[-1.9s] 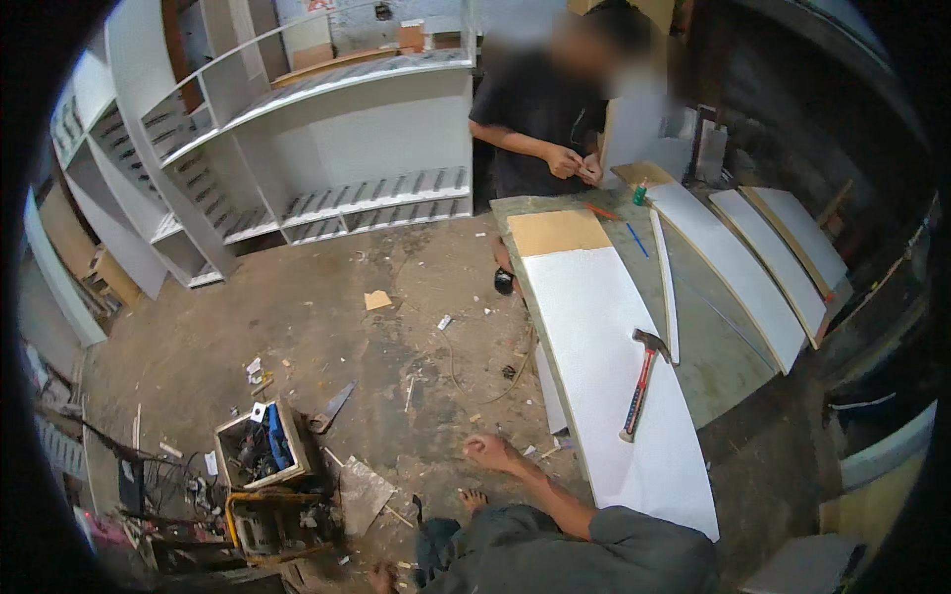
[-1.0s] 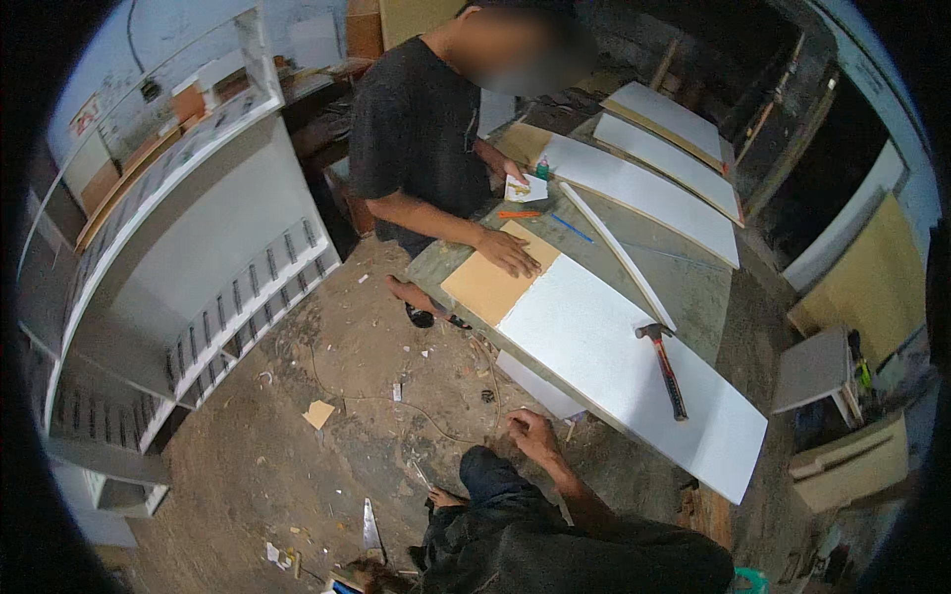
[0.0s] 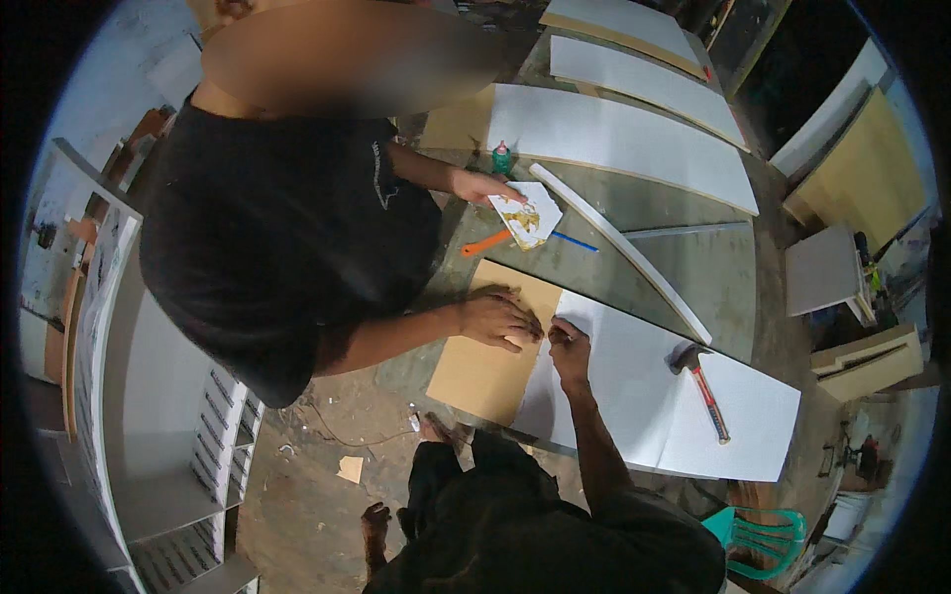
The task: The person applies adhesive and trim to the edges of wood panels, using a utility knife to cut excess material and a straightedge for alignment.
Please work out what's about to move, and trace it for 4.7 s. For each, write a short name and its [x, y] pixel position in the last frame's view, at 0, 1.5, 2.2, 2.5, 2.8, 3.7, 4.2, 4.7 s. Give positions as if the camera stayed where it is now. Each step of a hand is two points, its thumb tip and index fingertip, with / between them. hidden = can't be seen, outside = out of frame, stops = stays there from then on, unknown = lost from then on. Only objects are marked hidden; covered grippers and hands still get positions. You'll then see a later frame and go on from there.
wooden straightedge strip: [624, 245] [625, 242] [638, 302] [591, 351] [573, 367] [553, 371] [544, 373] [540, 373]
left hand: [383, 502]/[385, 501] [388, 489]/[384, 478] [435, 422]/[441, 399] [492, 391]/[504, 369] [505, 389]/[516, 368] [548, 334]/[558, 298] [546, 336]/[563, 286] [540, 338]/[560, 287]
right hand: [554, 333]/[551, 321] [651, 278]/[662, 264] [636, 375]/[615, 377] [585, 413]/[563, 402] [559, 424]/[536, 410] [527, 421]/[541, 416] [514, 423]/[533, 420] [506, 425]/[529, 417]

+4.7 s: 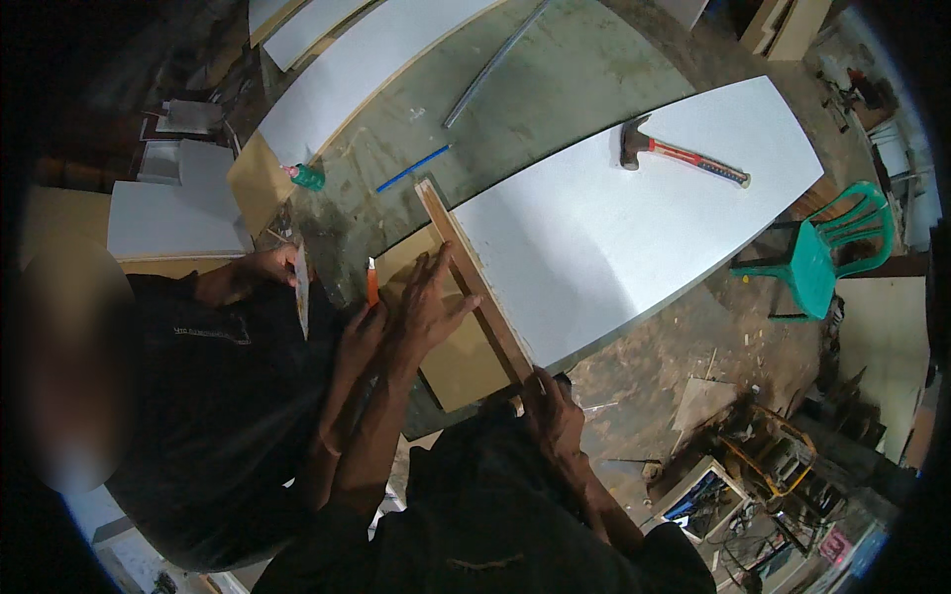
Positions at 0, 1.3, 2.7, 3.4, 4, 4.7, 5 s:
orange utility knife: [371, 287] [371, 287] [545, 267] [458, 234] [473, 267] [468, 254] [467, 249]
left hand: [477, 302]/[447, 243] [477, 298]/[439, 219] [478, 297]/[444, 220] [472, 285]/[446, 222] [481, 289]/[444, 222] [475, 282]/[447, 219] [480, 292]/[445, 229]
right hand: [528, 394]/[540, 369] [529, 397]/[540, 374] [547, 282]/[549, 266] [461, 256]/[472, 253] [474, 293]/[486, 274] [460, 255]/[468, 249] [471, 281]/[481, 263]

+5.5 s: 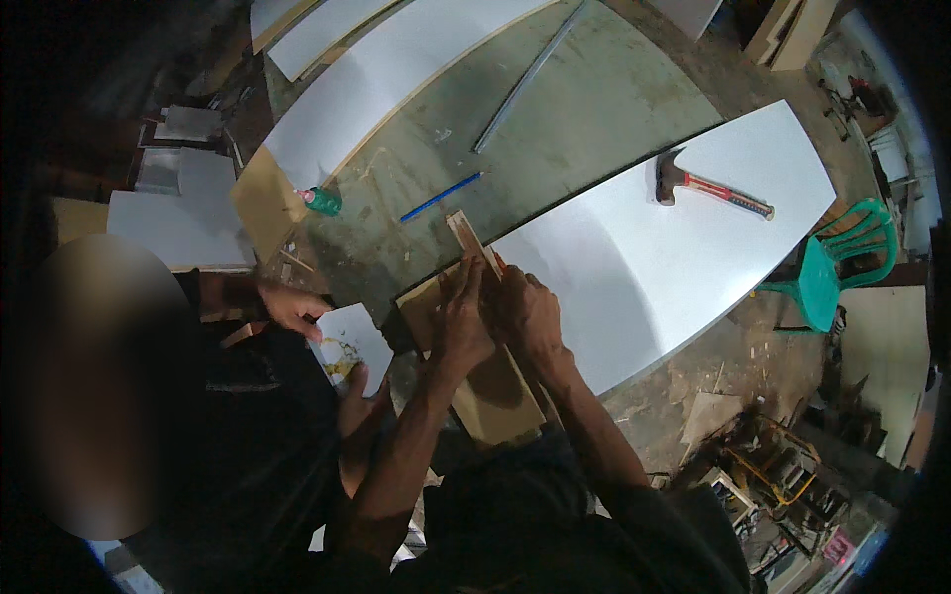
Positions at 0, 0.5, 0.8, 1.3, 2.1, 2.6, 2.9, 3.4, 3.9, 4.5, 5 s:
orange utility knife: [501, 270] [492, 268] [510, 297] [492, 268] [498, 274] [500, 271] [497, 273] [494, 275] hidden hidden [513, 275]
right hand: [490, 291]/[503, 283] [489, 294]/[498, 281] [507, 328]/[516, 305] [488, 292]/[499, 281] [489, 306]/[504, 284] [490, 299]/[504, 279] [482, 291]/[498, 274] [488, 305]/[504, 292] [485, 295]/[498, 286] [480, 288]/[493, 270] [510, 305]/[519, 292]

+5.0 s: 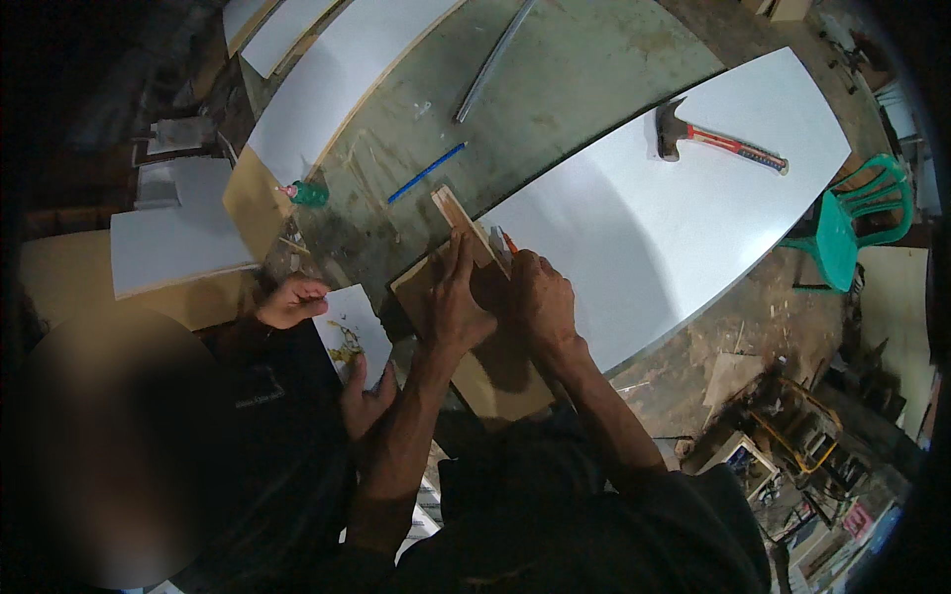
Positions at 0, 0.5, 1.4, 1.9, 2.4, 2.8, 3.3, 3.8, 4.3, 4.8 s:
orange utility knife: [510, 247] [488, 248] hidden hidden [490, 242] [535, 309] [489, 244] [497, 259] [512, 262] [488, 240]
right hand: [508, 279]/[518, 264] [487, 280]/[500, 264] [473, 265]/[490, 250] [477, 263]/[492, 259] [487, 270]/[505, 268] [539, 340]/[552, 331] [479, 272]/[503, 264] [499, 295]/[517, 282] [514, 300]/[528, 285] [480, 267]/[503, 265]

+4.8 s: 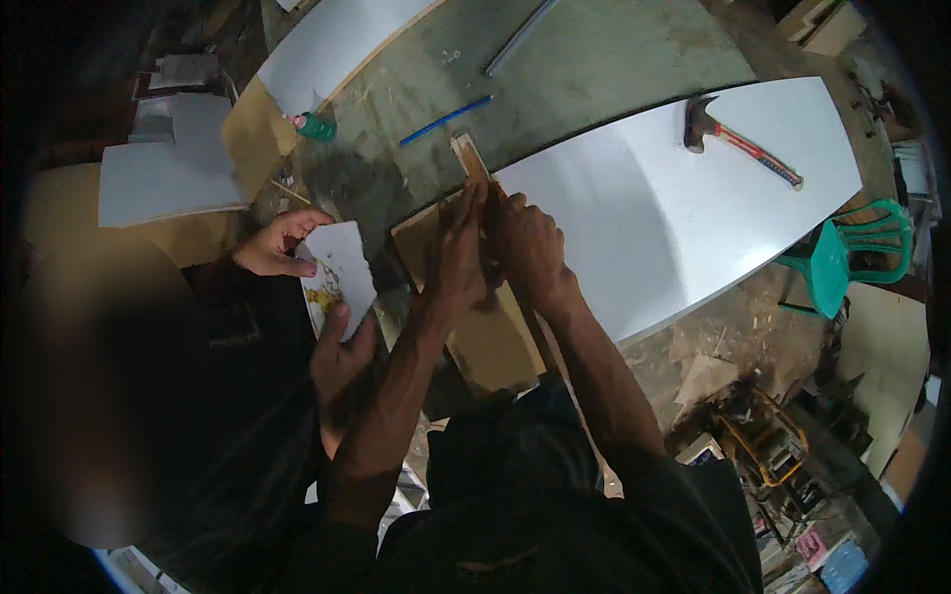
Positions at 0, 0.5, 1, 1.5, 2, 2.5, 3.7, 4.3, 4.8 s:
wooden straightedge strip: [535, 324] [537, 327] [535, 322] [543, 332] [542, 320] [530, 311] [547, 334] [544, 318] [647, 111]
orange utility knife: [501, 196] [534, 255] [500, 196] [525, 241] [501, 194] [511, 209] [526, 245] [599, 386] [693, 179]
left hand: [496, 260]/[482, 183] [511, 258]/[476, 179] [503, 270]/[478, 184] [509, 260]/[479, 178] [514, 267]/[482, 179] [508, 265]/[482, 182] [511, 267]/[485, 187] [510, 268]/[471, 199] [519, 274]/[514, 242]
right hand: [489, 222]/[512, 224] [528, 288]/[547, 273] [494, 229]/[516, 222] [519, 266]/[540, 258] [494, 224]/[509, 216] [506, 249]/[527, 234] [515, 273]/[539, 263] [586, 391]/[604, 389] [666, 195]/[693, 192]

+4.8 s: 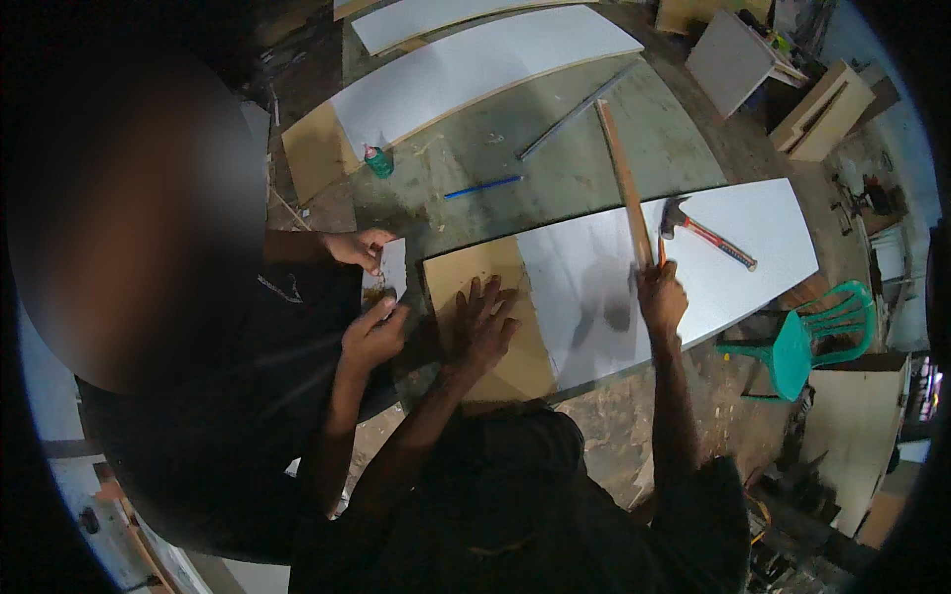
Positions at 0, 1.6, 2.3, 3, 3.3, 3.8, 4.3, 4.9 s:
orange utility knife: [661, 255] [606, 288] stops
left hand: [512, 324]/[513, 296] [513, 311]/[515, 287] [516, 259]/[508, 259] [521, 274]/[527, 273] [526, 274]/[527, 272] [405, 296]/[405, 303] [409, 291]/[411, 301] [415, 308]/[420, 313]
right hand: [640, 273]/[662, 272] [532, 272]/[534, 277] [521, 289]/[526, 294] [523, 286]/[536, 286] [525, 290]/[534, 285] [526, 289]/[533, 289] [524, 296]/[530, 294] [525, 302]/[536, 296]

